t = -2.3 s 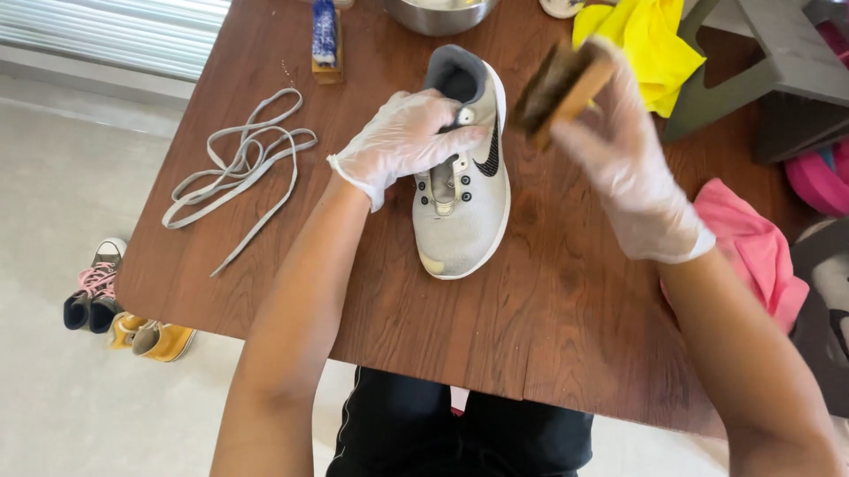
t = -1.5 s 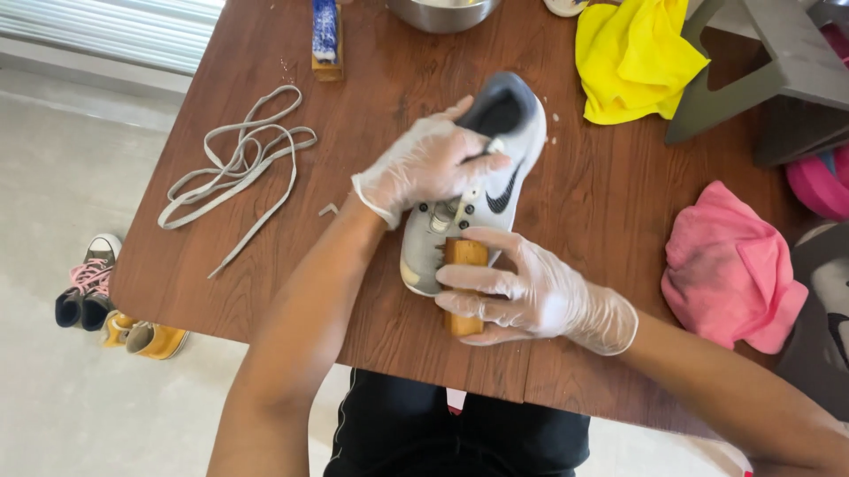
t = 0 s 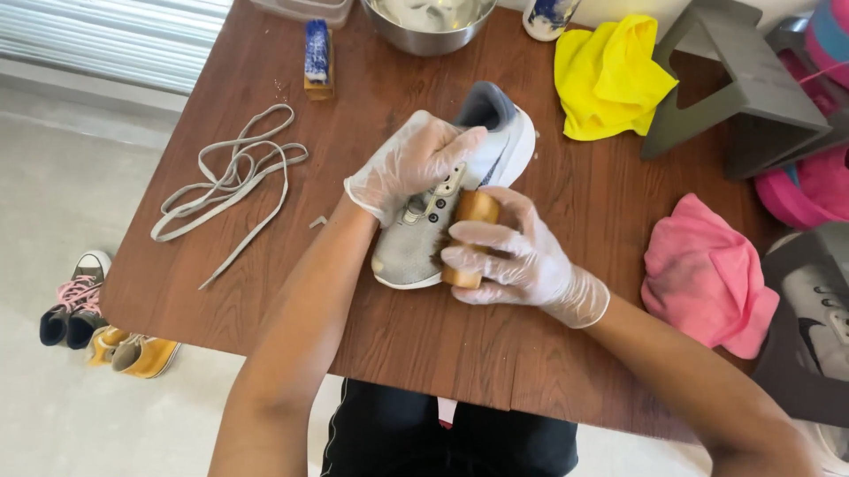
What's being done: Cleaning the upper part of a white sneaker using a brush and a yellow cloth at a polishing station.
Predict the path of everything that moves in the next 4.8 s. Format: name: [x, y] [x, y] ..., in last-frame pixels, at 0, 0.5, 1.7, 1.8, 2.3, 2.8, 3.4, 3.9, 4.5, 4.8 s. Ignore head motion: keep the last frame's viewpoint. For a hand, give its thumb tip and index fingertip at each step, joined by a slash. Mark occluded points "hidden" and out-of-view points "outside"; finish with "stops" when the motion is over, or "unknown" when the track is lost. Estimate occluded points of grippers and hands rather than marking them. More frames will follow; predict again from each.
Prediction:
white unlaced sneaker: [454, 188] [471, 196] [451, 154] [450, 155] [447, 151] [446, 149] [446, 144] [447, 146] [453, 158] [458, 154]
wooden brush with dark bristles: [468, 240] [550, 169] [470, 200] [473, 191] [520, 102] [483, 152] [483, 161] [476, 202] [568, 93] [447, 236]
left hand: [480, 135]/[459, 173] [502, 141]/[490, 187] [467, 118]/[474, 123] [461, 120]/[471, 124] [464, 118]/[478, 126] [447, 101]/[462, 116] [450, 94]/[460, 102] [453, 98]/[463, 110] [470, 107]/[432, 142] [464, 113]/[475, 117]
right hand: [455, 293]/[447, 262] [517, 206]/[537, 154] [442, 236]/[446, 211] [447, 218]/[452, 203] [489, 128]/[521, 78] [443, 190]/[491, 145] [458, 196]/[500, 165] [442, 236]/[485, 208] [538, 122]/[583, 103] [435, 284]/[460, 241]

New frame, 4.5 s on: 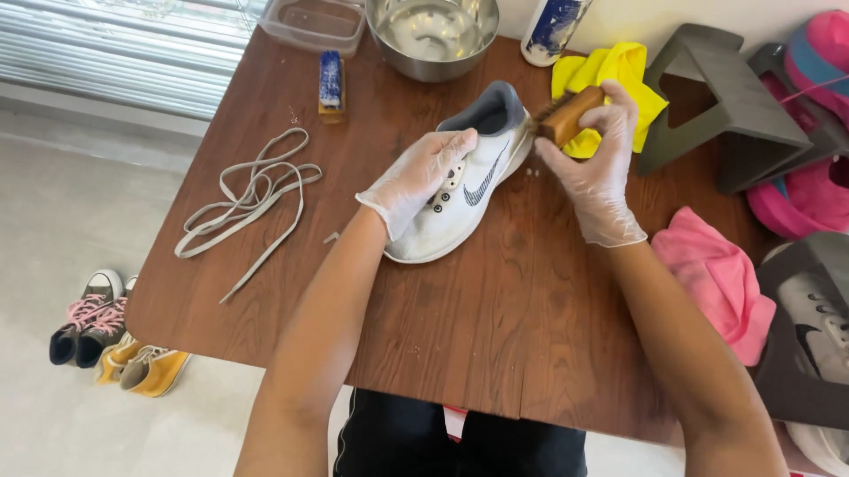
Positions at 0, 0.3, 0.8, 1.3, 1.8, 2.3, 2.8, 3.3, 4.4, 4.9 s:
white unlaced sneaker: [460, 176] [463, 172] [453, 164] [454, 171] [446, 166] [449, 162] [451, 166] [453, 169] [463, 181] [460, 191]
wooden brush with dark bristles: [566, 115] [455, 249] [496, 181] [510, 192] [532, 136] [542, 118] [551, 91] [524, 126] [526, 204] [584, 197]
left hand: [476, 130]/[440, 162] [470, 134]/[479, 138] [463, 121]/[471, 124] [494, 146]/[485, 143] [486, 139]/[460, 144] [462, 122]/[439, 149] [468, 132]/[470, 128] [472, 136]/[474, 153] [507, 147]/[490, 154] [494, 170]/[467, 170]
right hand: [539, 142]/[580, 124] [445, 295]/[468, 254] [465, 201]/[500, 179] [482, 234]/[520, 201] [505, 162]/[544, 156] [513, 144]/[549, 136] [510, 123]/[559, 110] [492, 160]/[537, 141] [500, 241]/[530, 220] [558, 229]/[599, 224]

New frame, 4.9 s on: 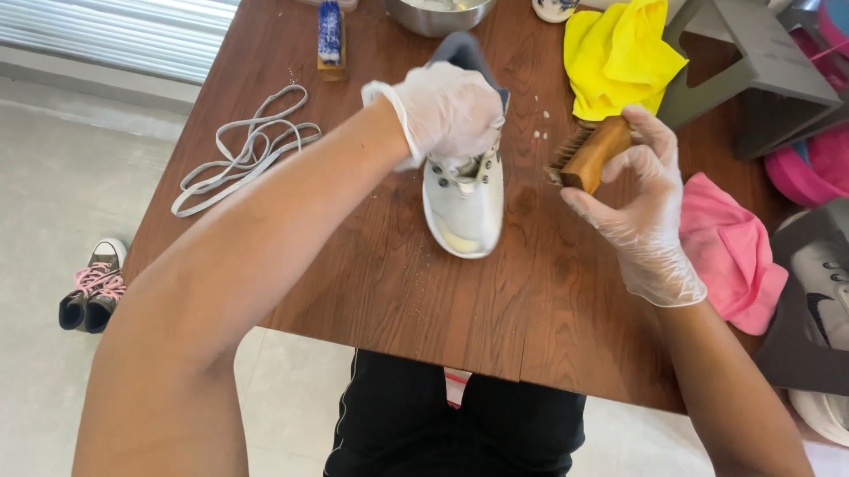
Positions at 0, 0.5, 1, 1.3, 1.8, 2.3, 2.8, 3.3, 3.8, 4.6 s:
white unlaced sneaker: [463, 152] [466, 175] [466, 167] [467, 117] [459, 131] [447, 104] stops
wooden brush with dark bristles: [592, 154] [612, 155] [539, 204] [640, 140] [573, 114] [533, 76] [495, 101] [446, 166] [441, 191] [438, 183]
left hand: [499, 130]/[471, 131] [492, 188]/[440, 182] [490, 143]/[471, 172] [511, 179]/[482, 129] [482, 110]/[457, 135] [460, 80]/[461, 87] [461, 67]/[473, 85] [469, 60]/[485, 92] [485, 105]/[492, 103] [463, 77]/[484, 89]
right hand: [564, 189]/[606, 183] [584, 188]/[629, 181] [519, 256]/[553, 223] [602, 174]/[654, 171] [541, 133]/[578, 120] [495, 102]/[544, 88] [452, 158]/[493, 135] [424, 225]/[459, 185] [429, 234]/[456, 205] [417, 229]/[450, 202]

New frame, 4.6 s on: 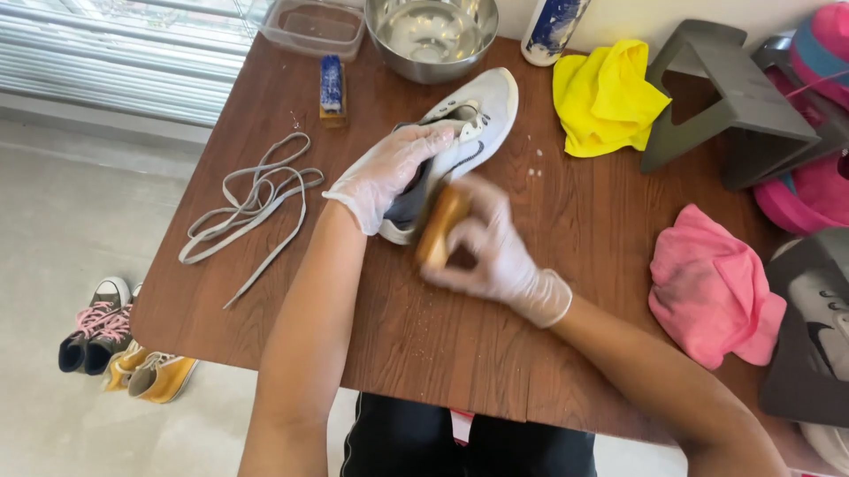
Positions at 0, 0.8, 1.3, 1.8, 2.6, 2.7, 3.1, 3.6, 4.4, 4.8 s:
white unlaced sneaker: [447, 151] [461, 159] [454, 157] [452, 165] [464, 203] [465, 202] [460, 201] [459, 195] [455, 185] [453, 184]
wooden brush with dark bristles: [439, 227] [471, 206] [422, 259] [511, 162] [521, 235] [518, 236] [511, 236] [495, 225] [539, 167] [539, 160]
left hand: [460, 131]/[480, 139] [476, 135]/[484, 154] [459, 134]/[477, 137] [470, 150]/[478, 161] [486, 240]/[480, 226] [479, 238]/[471, 228] [476, 207]/[476, 206] [476, 188]/[468, 196] [478, 173]/[467, 184] [477, 167]/[461, 188]
right hand: [419, 272]/[451, 245] [445, 247]/[477, 223] [404, 302]/[431, 276] [474, 192]/[519, 183] [495, 275]/[530, 249] [498, 279]/[531, 254] [485, 276]/[520, 250] [466, 266]/[504, 242] [498, 194]/[544, 188] [506, 182]/[552, 179]

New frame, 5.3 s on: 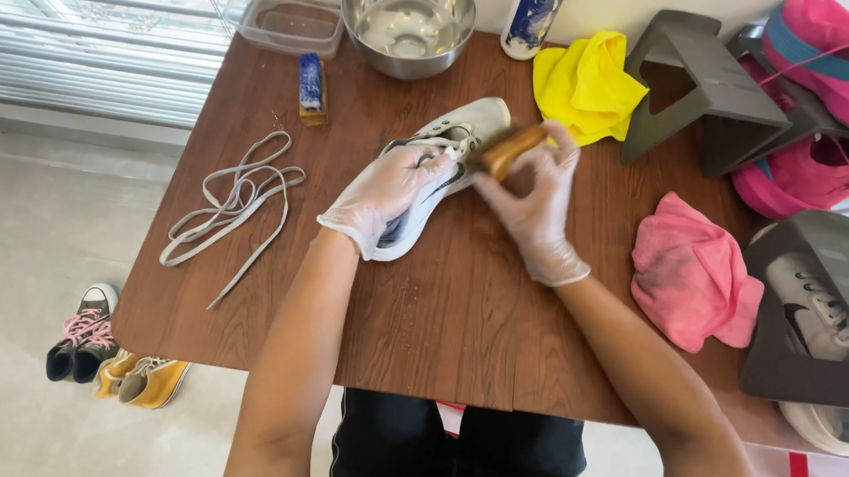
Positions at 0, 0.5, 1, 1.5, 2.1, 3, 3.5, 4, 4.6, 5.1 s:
white unlaced sneaker: [434, 174] [432, 179] [434, 172] [439, 176] [442, 177] [432, 160] [431, 157] [422, 156] [430, 166] [432, 166]
wooden brush with dark bristles: [511, 151] [479, 168] [448, 205] [407, 261] [411, 263] [413, 250] [428, 216] [452, 169] [461, 154] [435, 231]
left hand: [452, 157]/[449, 175] [457, 144]/[464, 165] [449, 143]/[458, 159] [456, 150]/[455, 173] [454, 154]/[453, 171] [404, 170]/[413, 180] [404, 167]/[411, 182] [395, 163]/[404, 175] [439, 220]/[430, 200] [427, 192]/[424, 206]
right hand: [473, 177]/[517, 174] [442, 203]/[489, 192] [419, 254]/[457, 227] [393, 306]/[422, 277] [395, 307]/[426, 275] [392, 294]/[421, 270] [398, 259]/[441, 230] [424, 208]/[471, 190] [429, 192]/[485, 118] [423, 279]/[445, 184]

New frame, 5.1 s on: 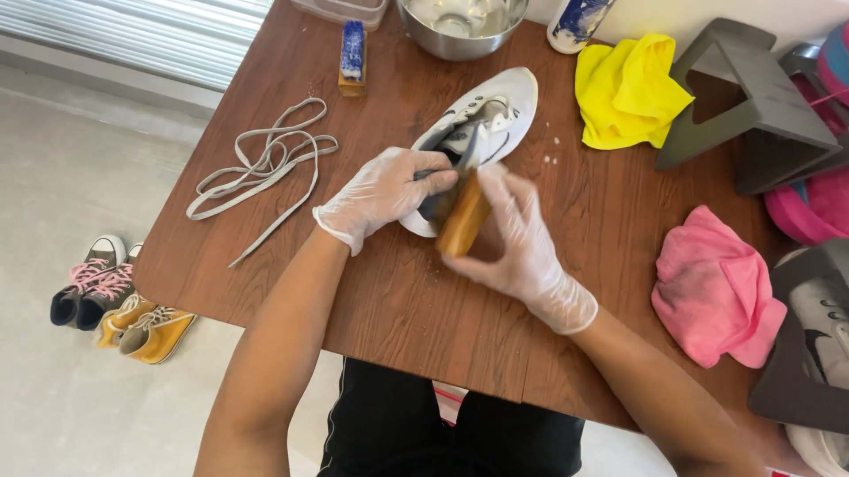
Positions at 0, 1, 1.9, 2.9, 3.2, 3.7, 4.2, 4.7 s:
wooden brush with dark bristles: [463, 215] [496, 177] [425, 275] [510, 173] [484, 196] [506, 169] [429, 267] [473, 209]
right hand: [445, 263]/[481, 168] [456, 219]/[518, 170] [412, 324]/[443, 279] [481, 212]/[534, 191] [453, 236]/[509, 217] [474, 208]/[533, 189] [418, 316]/[460, 283] [444, 249]/[500, 232]

